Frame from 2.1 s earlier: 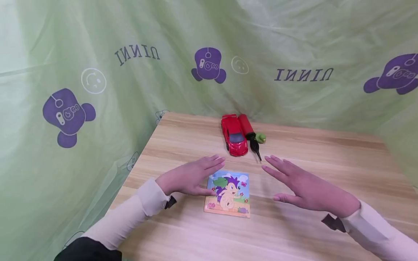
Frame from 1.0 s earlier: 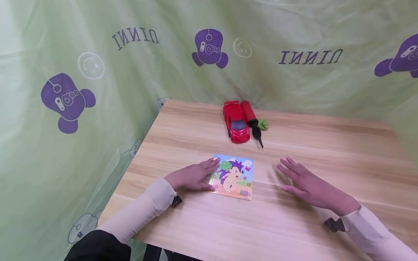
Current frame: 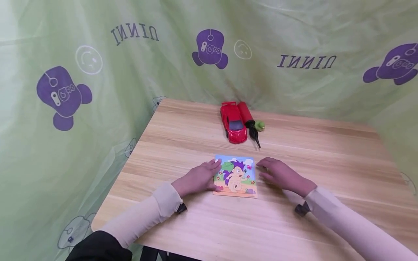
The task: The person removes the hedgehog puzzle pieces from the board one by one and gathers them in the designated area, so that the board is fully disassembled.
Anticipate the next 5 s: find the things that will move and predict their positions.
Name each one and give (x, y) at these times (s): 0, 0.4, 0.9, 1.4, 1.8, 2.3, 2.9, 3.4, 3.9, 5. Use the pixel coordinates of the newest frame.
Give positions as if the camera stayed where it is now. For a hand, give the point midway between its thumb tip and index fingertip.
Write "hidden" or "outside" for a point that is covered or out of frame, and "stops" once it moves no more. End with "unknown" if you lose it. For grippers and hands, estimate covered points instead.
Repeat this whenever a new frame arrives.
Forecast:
puzzle piece with cloud and pink butterfly: (247, 165) (247, 165) (247, 165) (247, 165) (247, 165) (247, 165) (248, 164) (248, 164) (259, 147) (288, 167)
left hand: (222, 179) (221, 179) (221, 179) (243, 182) (243, 181) (242, 181) (242, 181) (242, 183) (242, 184) (238, 183)
right hand: (259, 170) (250, 164) (249, 166) (249, 165) (250, 165) (249, 166) (249, 164) (249, 164) (263, 146) (283, 153)

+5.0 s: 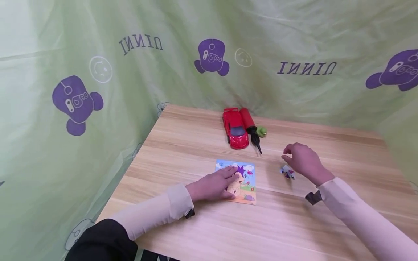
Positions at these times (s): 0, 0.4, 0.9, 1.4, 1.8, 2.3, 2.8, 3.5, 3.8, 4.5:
puzzle piece with purple spikes and green leaves: (236, 167) (236, 167) (236, 167) (233, 167) (233, 168) (232, 169) (232, 168) (232, 168) (240, 157) (274, 169)
left hand: (237, 187) (233, 188) (231, 186) (230, 186) stops
right hand: (283, 158) (259, 165) (236, 164) (234, 167) (234, 166) (235, 171) (236, 170) (234, 168) (243, 158) (277, 168)

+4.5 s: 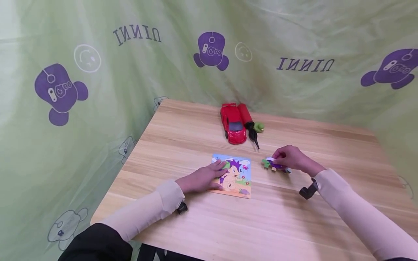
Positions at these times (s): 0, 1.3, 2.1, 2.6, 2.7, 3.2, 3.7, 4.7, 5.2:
hedgehog puzzle board: (231, 175) (235, 172) (236, 172) (236, 172) (236, 172) (237, 167) (233, 171) (214, 173) (220, 174)
puzzle piece with blue sky and treetop: (221, 161) (221, 161) (226, 159) (226, 158) (226, 156) (272, 174) (287, 182) (248, 162) hidden
left hand: (226, 180) (228, 184) (228, 183) (228, 183) (228, 183) (231, 177) (226, 181) (206, 183) (216, 186)
right hand: (275, 163) (242, 158) (227, 159) (225, 154) (227, 151) (274, 169) (286, 179) (247, 157) (235, 168)

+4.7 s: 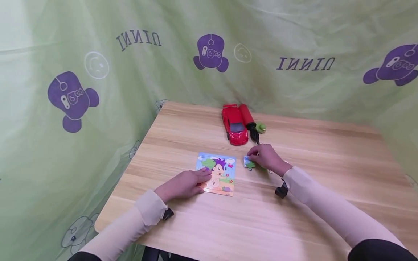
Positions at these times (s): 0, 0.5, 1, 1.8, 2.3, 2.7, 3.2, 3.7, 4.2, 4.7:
hedgehog puzzle board: (216, 174) (221, 175) (225, 173) (226, 174) (226, 174) (226, 174) (226, 174) (229, 169) stops
puzzle piece with hedgehog nose and flower: (227, 175) (227, 175) (227, 175) (237, 174) (236, 172) (267, 169) (294, 184) (296, 181) (300, 180) (300, 180)
left hand: (208, 184) (218, 187) (230, 187) (227, 188) (228, 188) (227, 187) (227, 187) (231, 184) (231, 183) (223, 176)
right hand: (249, 158) (237, 169) (236, 170) (236, 173) (239, 169) (270, 168) (295, 184) (298, 179) (278, 170) (252, 170)

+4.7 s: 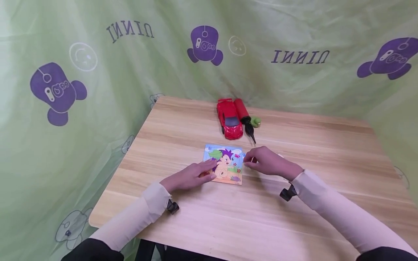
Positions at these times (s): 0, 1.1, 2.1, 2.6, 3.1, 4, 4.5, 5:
peach puzzle piece with hedgehog face: (223, 163) (223, 163) (223, 162) (224, 162) (227, 160) (268, 176) (272, 182) (272, 182)
right hand: (245, 165) (228, 161) (227, 163) (227, 163) (227, 161) (267, 171) (268, 167) (225, 165)

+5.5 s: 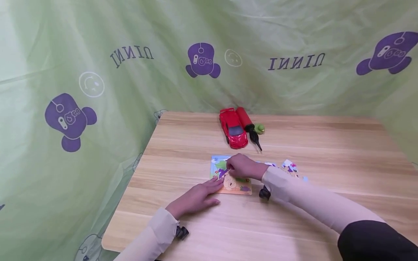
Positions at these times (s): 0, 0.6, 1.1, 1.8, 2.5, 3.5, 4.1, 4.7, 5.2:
puzzle piece with purple spikes and flower: (220, 173) (220, 173) (220, 173) (234, 150) (269, 182) hidden hidden (262, 184) (262, 184)
orange puzzle piece with grass and rock: (243, 186) (243, 186) (243, 186) (243, 186) (243, 186) (242, 185) (243, 184) (270, 173) (301, 196)
right hand: (231, 173) (222, 174) (222, 171) (237, 150) (273, 178) (242, 182) (243, 181) (272, 176) (300, 191)

